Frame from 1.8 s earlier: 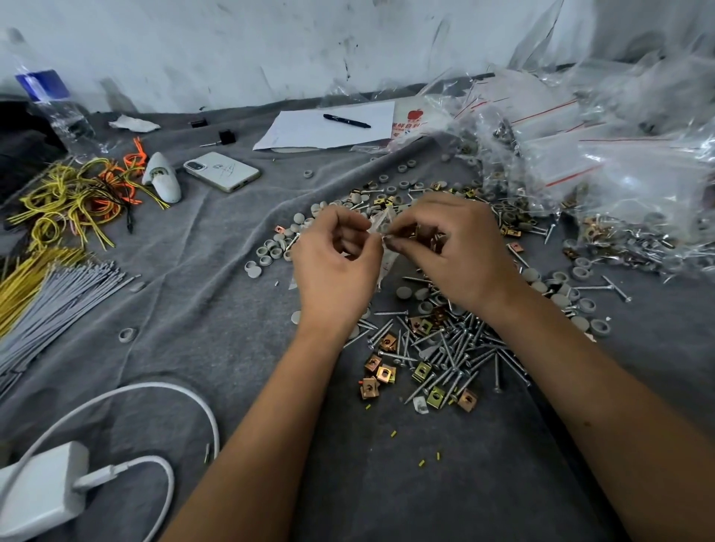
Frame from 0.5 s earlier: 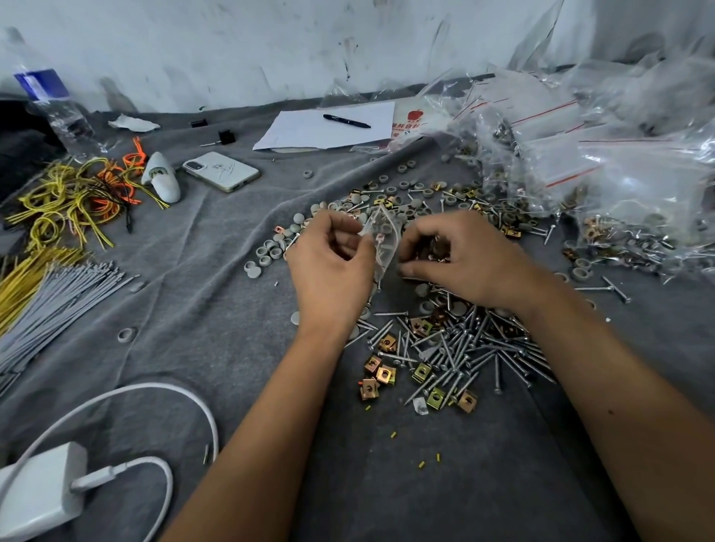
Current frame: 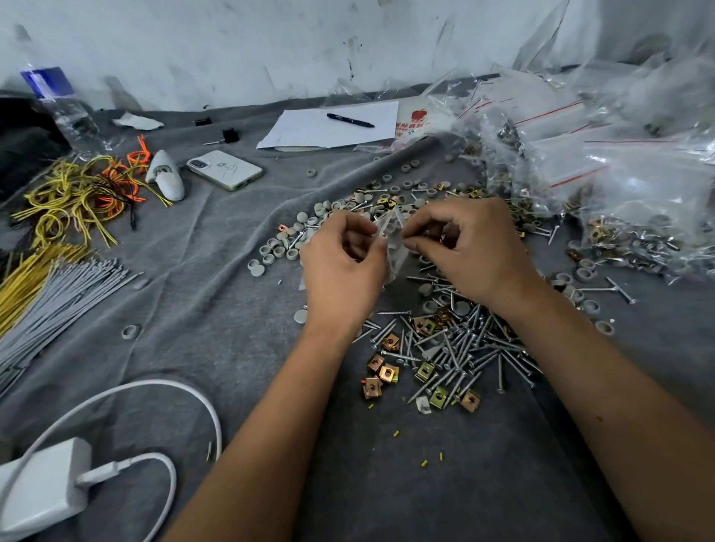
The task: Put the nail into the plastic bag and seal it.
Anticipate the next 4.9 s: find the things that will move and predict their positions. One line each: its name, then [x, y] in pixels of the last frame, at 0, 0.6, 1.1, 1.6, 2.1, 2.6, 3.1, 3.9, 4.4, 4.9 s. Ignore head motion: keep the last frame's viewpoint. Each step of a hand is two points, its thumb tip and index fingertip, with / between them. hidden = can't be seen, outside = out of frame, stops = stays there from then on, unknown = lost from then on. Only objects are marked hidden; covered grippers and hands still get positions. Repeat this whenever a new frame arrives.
clear zip bag with red stripe: [391, 244] [389, 242] [392, 248] [387, 242] [392, 243] [393, 246] [365, 232] [391, 261] [387, 245] [405, 240]
gray plastic cap: [425, 289] [425, 281] [398, 245] hidden hidden hidden hidden hidden hidden hidden
gray plastic cap: [430, 305] [430, 305] [430, 305] [427, 304] [416, 254] [395, 239] hidden hidden hidden hidden
left hand: [378, 238]/[374, 232] [373, 237]/[370, 232] [380, 241]/[376, 234] [368, 239]/[368, 228] [375, 240]/[373, 232] [379, 240]/[377, 233] [346, 226]/[342, 220] [378, 242]/[376, 234] [374, 239]/[374, 227] [396, 239]/[391, 231]
right hand: [405, 242]/[404, 231] [414, 278]/[418, 271] [405, 256]/[397, 234] [420, 302]/[419, 290] [411, 261]/[415, 251] [403, 245]/[400, 234] [387, 279]/[377, 264] [392, 238]/[384, 226] [391, 248]/[397, 240] [515, 233]/[522, 229]

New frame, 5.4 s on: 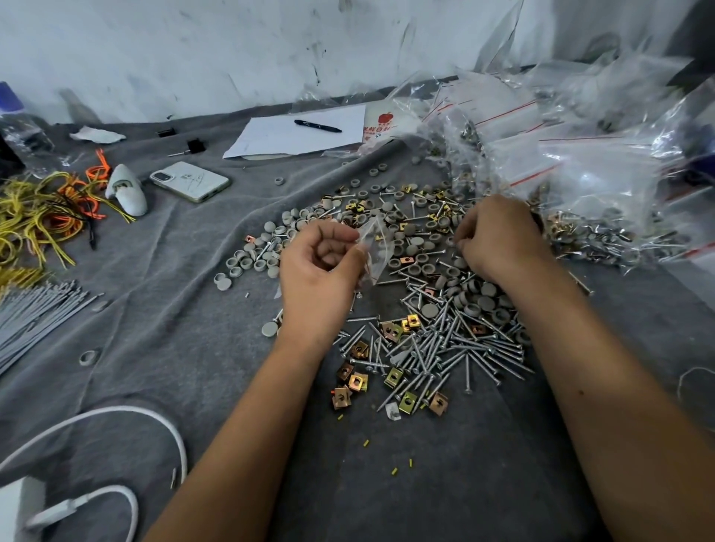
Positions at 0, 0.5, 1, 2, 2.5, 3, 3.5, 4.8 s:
clear zip bag with red stripe: [373, 248] [369, 253] [371, 249] [373, 254] [299, 228] [286, 226] [317, 226] [295, 220]
left hand: [360, 249]/[355, 240] [358, 251]/[352, 244] [355, 248]/[349, 239] [363, 250]/[358, 246] [279, 231]/[275, 223] [268, 230]/[263, 222] [305, 232]/[302, 225] [271, 227]/[262, 222]
right hand: [465, 241]/[458, 237] [383, 255]/[380, 234] [399, 230]/[395, 208] [391, 238]/[378, 226] [399, 232]/[415, 240] [340, 250]/[339, 236] [372, 261]/[374, 254] [378, 234]/[373, 223]

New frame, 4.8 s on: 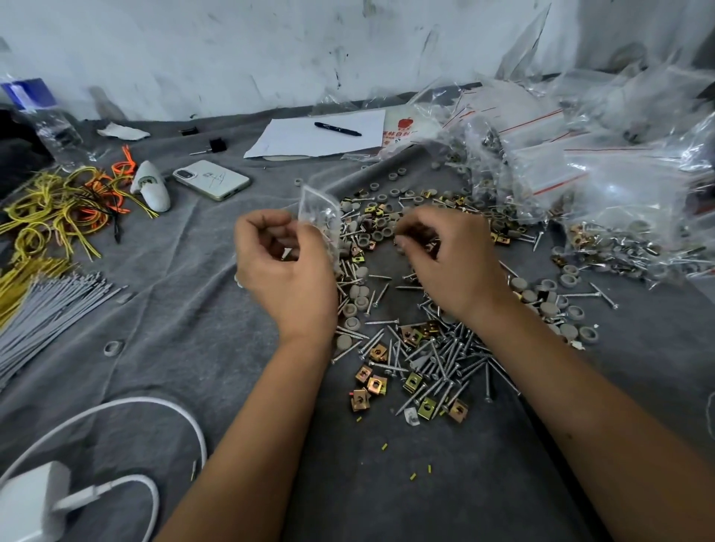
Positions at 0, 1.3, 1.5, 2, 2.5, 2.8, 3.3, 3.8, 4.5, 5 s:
clear zip bag with red stripe: [321, 221] [362, 233] [365, 232] [376, 243] [369, 235] [365, 233] [357, 228] [359, 230] [384, 233] [403, 246]
left hand: [296, 228]/[289, 222] [350, 238]/[344, 231] [356, 241]/[348, 235] [368, 249]/[363, 238] [358, 241]/[350, 229] [352, 240]/[344, 227] [344, 236]/[333, 223] [346, 239]/[337, 226] [380, 245]/[375, 231] [399, 253]/[390, 238]
right hand: [400, 239]/[395, 227] [391, 275]/[399, 251] [392, 271]/[399, 248] [390, 257]/[380, 242] [413, 232]/[410, 222] [397, 278]/[413, 266] [378, 257]/[370, 236] [383, 258]/[381, 249] [386, 249]/[380, 246] [490, 225]/[486, 227]

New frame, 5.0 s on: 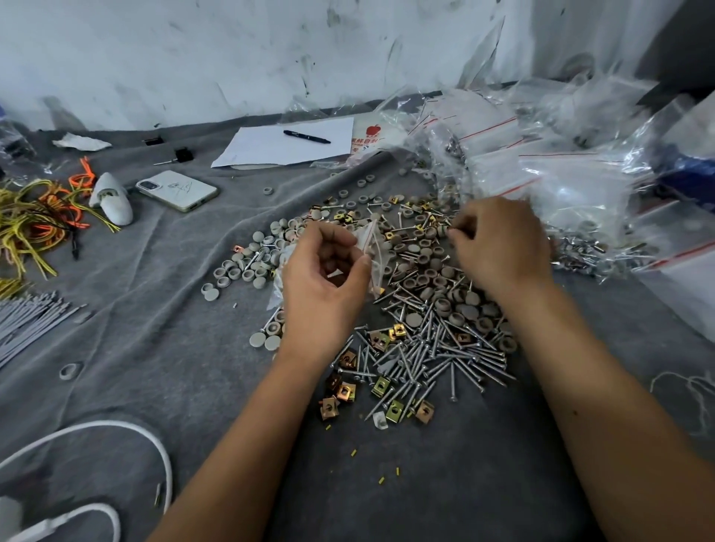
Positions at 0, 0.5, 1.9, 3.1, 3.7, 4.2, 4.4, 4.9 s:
clear zip bag with red stripe: [368, 253] [362, 253] [353, 240] [392, 233] [379, 303] [379, 304] [375, 302] [364, 296]
left hand: [364, 260]/[354, 246] [358, 255]/[345, 243] [344, 237]/[328, 236] [352, 257]/[375, 254] [346, 244]/[351, 255] [344, 245]/[340, 252] [342, 245]/[330, 248] [326, 232]/[313, 230]
right hand: [452, 229]/[449, 231] [518, 260]/[515, 264] [351, 280]/[348, 260] [406, 208]/[395, 227] [378, 236]/[376, 261] [392, 224]/[393, 239] [394, 227]/[395, 246] [390, 230]/[386, 245]

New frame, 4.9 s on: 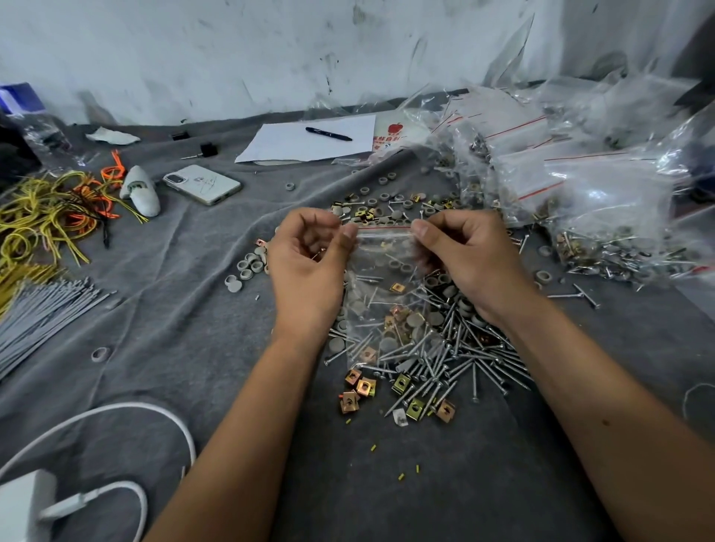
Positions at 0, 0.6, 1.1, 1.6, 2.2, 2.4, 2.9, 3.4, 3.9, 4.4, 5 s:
clear zip bag with red stripe: [385, 293] [383, 301] [386, 311] [386, 309] [387, 305] [387, 308] [390, 304] [388, 301] [388, 303] stops
left hand: [351, 228]/[337, 224] [374, 243]/[372, 250] [383, 253]/[378, 253] [382, 256]/[376, 261] [375, 255]/[375, 257] [383, 254]/[378, 257] [374, 253]/[369, 254] [361, 246]/[362, 252] [362, 247]/[356, 255] [379, 252]/[375, 256] [376, 250]/[372, 250]
right hand: [414, 227]/[410, 242] [402, 238]/[400, 244] [394, 252]/[391, 249] [400, 248]/[400, 245] [407, 240]/[405, 242] [401, 246]/[399, 247] [404, 242]/[402, 241] [411, 238]/[409, 237] [407, 237]/[407, 240] [395, 252]/[395, 251] [399, 244]/[397, 243]

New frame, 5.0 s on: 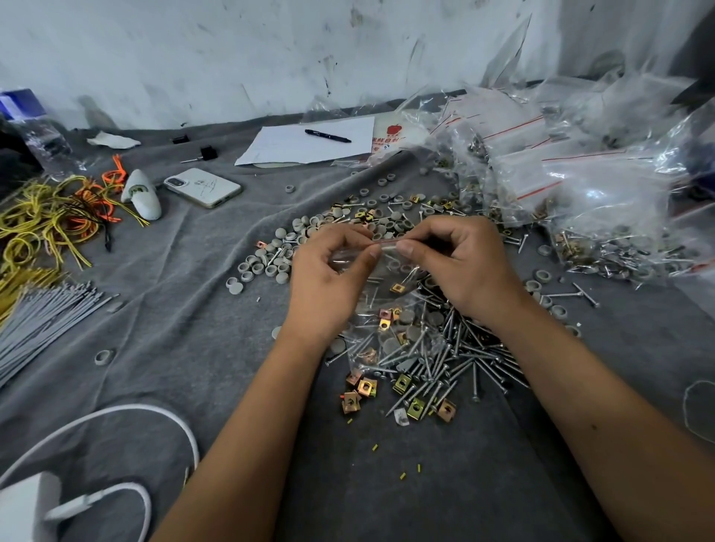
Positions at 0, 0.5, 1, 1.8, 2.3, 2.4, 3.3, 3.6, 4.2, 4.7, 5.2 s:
clear zip bag with red stripe: [385, 307] [392, 278] [472, 215] [638, 203] [652, 222] stops
clear zip bag with red stripe: hidden outside outside outside outside outside [518, 247] [326, 290] [309, 250] [334, 238] [330, 199]
left hand: [375, 251]/[372, 251] [372, 247]/[383, 257] [443, 177]/[448, 190] [676, 260]/[651, 247] [712, 275]/[692, 235] outside/[699, 239] [470, 228]/[470, 211] [325, 267]/[321, 252] [369, 219]/[367, 249] [370, 248]/[366, 268] [307, 229]/[310, 225]
right hand: [399, 245]/[397, 244] [428, 208]/[422, 216] [519, 181]/[514, 213] [711, 277]/outside [710, 290]/outside outside [588, 157]/[564, 170] [397, 259]/[388, 251] [380, 251]/[394, 252] [411, 237]/[413, 250] [404, 301]/[422, 293]

